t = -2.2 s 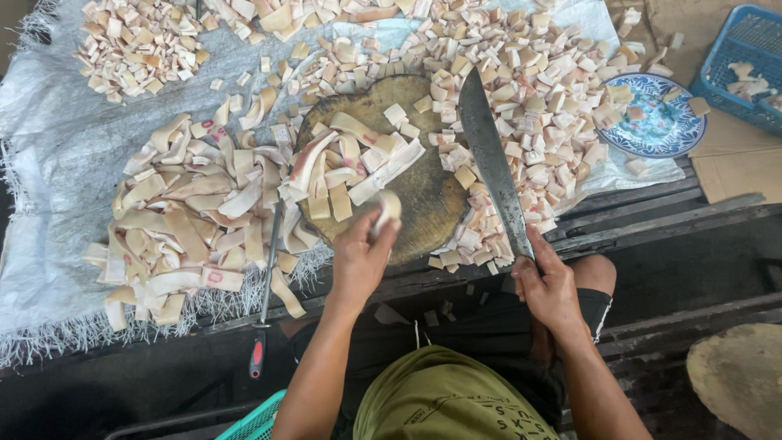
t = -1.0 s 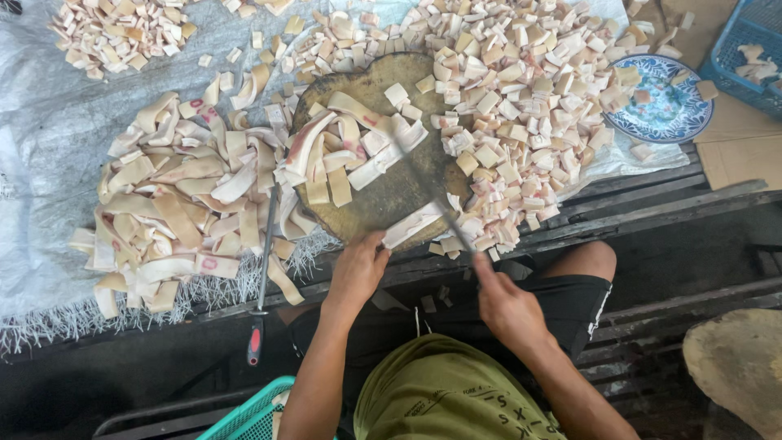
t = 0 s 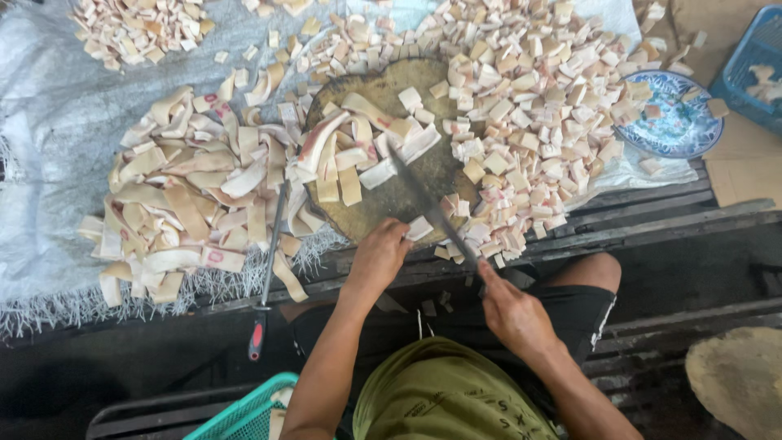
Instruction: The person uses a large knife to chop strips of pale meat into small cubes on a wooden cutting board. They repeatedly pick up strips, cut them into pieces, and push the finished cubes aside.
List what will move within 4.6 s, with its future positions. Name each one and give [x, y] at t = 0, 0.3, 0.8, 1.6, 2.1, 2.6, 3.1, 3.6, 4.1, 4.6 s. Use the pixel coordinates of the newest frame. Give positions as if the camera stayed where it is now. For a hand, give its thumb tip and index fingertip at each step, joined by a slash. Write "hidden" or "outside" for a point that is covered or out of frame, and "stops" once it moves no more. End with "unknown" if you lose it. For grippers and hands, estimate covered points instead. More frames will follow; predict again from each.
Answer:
large knife: [430, 208] [424, 208] [439, 242] [495, 165] [463, 189] [465, 174] [476, 161] [465, 158] [426, 199] [426, 241]
long white meat strip: [400, 158] [400, 158] [400, 158] [435, 201] [419, 221] [414, 223] [416, 225] [419, 220] [416, 223] hidden
left hand: [410, 239]/[406, 226] [412, 243]/[404, 226] [355, 179]/[354, 161] [408, 229]/[413, 207] [390, 248]/[385, 217] [389, 248]/[387, 227] [398, 246]/[394, 225] [407, 237]/[403, 221] [407, 239]/[394, 219] [347, 166]/[344, 150]
right hand: [488, 294]/[484, 257] [481, 305]/[479, 267] [503, 322]/[498, 281] [531, 263]/[538, 227] [506, 275]/[507, 238] [509, 283]/[517, 244] [510, 287]/[522, 254] [496, 284]/[502, 254] [476, 299]/[474, 262] [492, 325]/[487, 283]

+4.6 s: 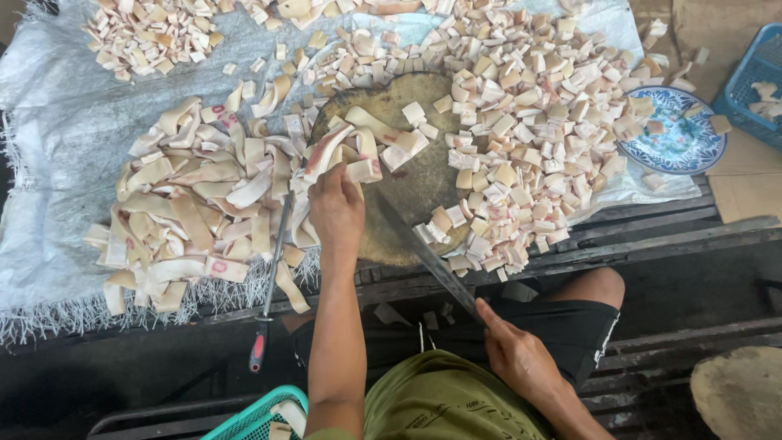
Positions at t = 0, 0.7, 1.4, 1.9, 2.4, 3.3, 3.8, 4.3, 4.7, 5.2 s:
large knife: [425, 253] [476, 191] [435, 210] [433, 213] [425, 217] [457, 191] [450, 220] [465, 190] [476, 168] [436, 216]
short white meat strip: [404, 150] [418, 158] [425, 232] [428, 230] [421, 234] hidden hidden hidden hidden hidden
tan meat strip with faint red mark: [375, 125] [375, 125] [375, 125] [375, 125] [375, 125] [393, 132] [392, 74] [446, 218] [440, 220] [423, 232]
left hand: [348, 180]/[345, 164] [407, 174]/[407, 159] [406, 256]/[410, 237] [406, 248]/[416, 232] [404, 247]/[411, 233] [369, 133]/[386, 106] [382, 102]/[380, 91] [405, 247]/[425, 221] [403, 250]/[418, 228] [396, 260]/[395, 235]
right hand: [491, 338]/[486, 295] [514, 276]/[516, 239] [489, 301]/[484, 261] [488, 302]/[483, 264] [485, 302]/[480, 262] [502, 292]/[505, 256] [507, 306]/[505, 267] [510, 275]/[510, 239] [507, 279]/[511, 247] [490, 292]/[487, 255]

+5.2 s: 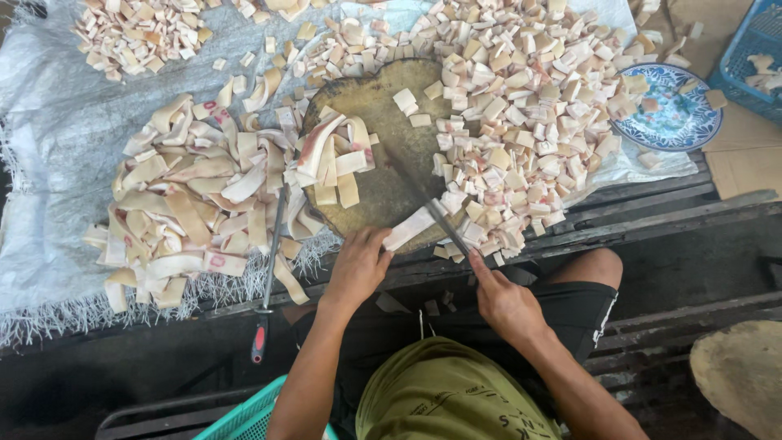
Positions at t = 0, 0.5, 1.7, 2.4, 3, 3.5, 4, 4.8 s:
large knife: [430, 208] [429, 204] [418, 247] [461, 176] [470, 171] [426, 205] [420, 209] [427, 212]
red-streaked meat strip: [315, 144] [315, 144] [321, 139] [352, 140] [422, 228] [421, 231] [415, 238] [416, 225]
left hand: [391, 254]/[389, 229] [394, 246]/[393, 224] [325, 168]/[312, 131] [338, 171]/[331, 151] [405, 254]/[396, 221] [406, 254]/[400, 238] [403, 255]/[398, 235] [414, 246]/[400, 227]
right hand: [486, 283]/[482, 246] [488, 289]/[485, 249] [491, 319]/[481, 278] [509, 258]/[507, 224] [503, 282]/[505, 249] [486, 292]/[481, 253] [483, 299]/[476, 258] [476, 297]/[473, 258]

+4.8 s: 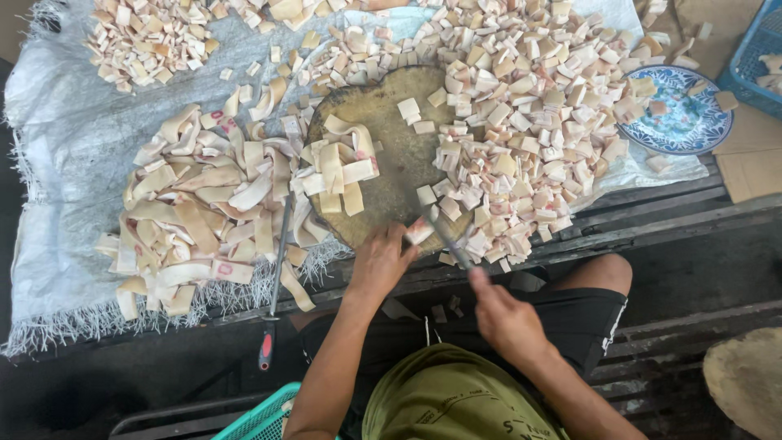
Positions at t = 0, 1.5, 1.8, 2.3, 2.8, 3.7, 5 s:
large knife: [430, 218] [502, 138] [543, 128] [529, 129] [447, 204] [454, 183] [464, 171]
short tan meat strip: [331, 169] [434, 227] [434, 230] [431, 228] hidden hidden hidden
flat white meat strip: [349, 174] [349, 174] [349, 174] [349, 174] [338, 178] [397, 205] [419, 226]
left hand: [417, 251]/[403, 233] [424, 240]/[419, 226] [424, 250]/[421, 231] [427, 245]/[418, 225] [317, 207]/[308, 174] [392, 220]/[390, 199] [407, 244]/[404, 226]
right hand: [480, 303]/[476, 264] [539, 262]/[550, 223] [542, 292]/[564, 267] [530, 295]/[548, 264] [507, 314]/[510, 275] [508, 258]/[505, 223] [509, 294]/[518, 257]

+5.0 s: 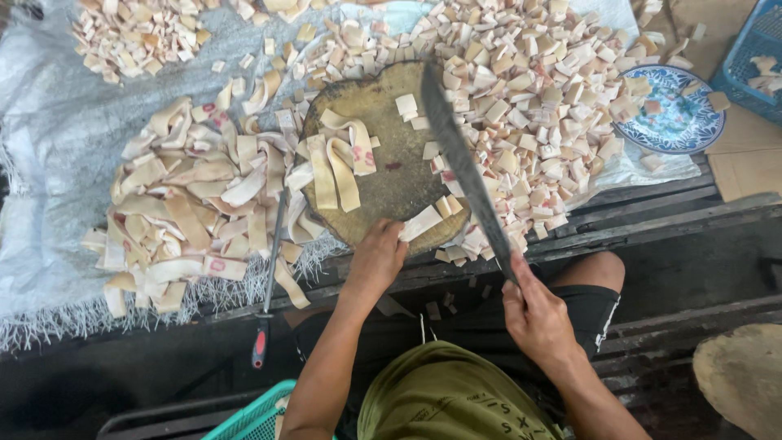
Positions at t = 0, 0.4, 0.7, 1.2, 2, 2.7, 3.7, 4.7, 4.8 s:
large knife: [464, 169] [451, 183] [423, 217] [439, 219] [458, 193] [444, 200] [460, 174] [415, 215] [413, 216]
long tan meat strip: [343, 176] [343, 176] [343, 176] [342, 167] [422, 206] [405, 234] [401, 247] stops
left hand: [405, 243]/[402, 224] [409, 244]/[402, 225] [372, 223]/[352, 197] [352, 200]/[345, 180] [381, 236]/[397, 209] [370, 265]/[365, 240] [386, 260]/[377, 240] [402, 247]/[393, 233] [403, 248]/[395, 233]
right hand: [509, 293]/[518, 257] [502, 296]/[508, 262] [486, 305]/[481, 262] [502, 307]/[498, 266] [506, 281]/[506, 245] [496, 297]/[493, 260] [503, 293]/[511, 257] [473, 306]/[468, 272] [476, 306]/[470, 265]

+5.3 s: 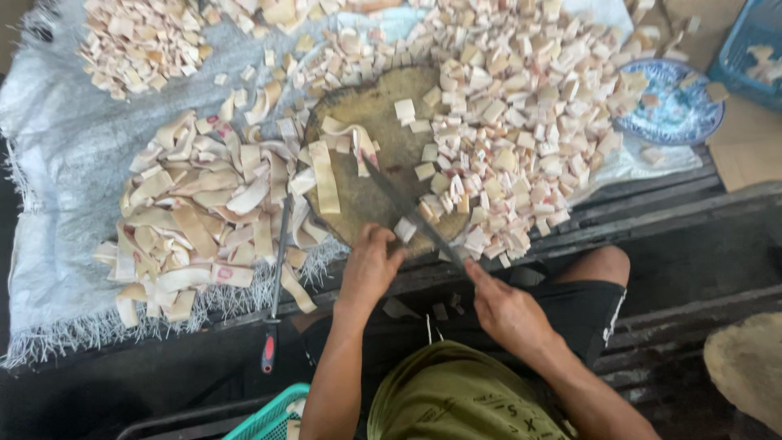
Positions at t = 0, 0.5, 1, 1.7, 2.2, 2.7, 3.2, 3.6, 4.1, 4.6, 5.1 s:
large knife: [412, 214] [441, 215] [500, 128] [466, 193] [462, 177] [419, 218] [419, 213] [418, 222] [421, 214] [464, 158] [434, 170]
straight tan meat strip: [324, 177] [323, 176] [323, 179] [427, 233] [415, 238] [407, 243] [405, 239] [404, 238] [399, 237] hidden hidden
left hand: [404, 251]/[390, 235] [332, 203]/[306, 192] [335, 202]/[315, 188] [394, 260]/[406, 240] [385, 266]/[390, 240] [377, 264]/[386, 251] [377, 254]/[388, 248] [384, 249]/[389, 248] [377, 250]/[382, 245] [342, 222]/[331, 217] [364, 159]/[356, 157]
right hand: [478, 304]/[472, 263] [500, 271]/[488, 238] [523, 221]/[527, 187] [503, 285]/[503, 250] [499, 289]/[508, 255] [483, 308]/[473, 269] [484, 298]/[475, 259] [483, 306]/[476, 267] [484, 305]/[480, 263] [505, 241]/[506, 206] [472, 243]/[469, 209]

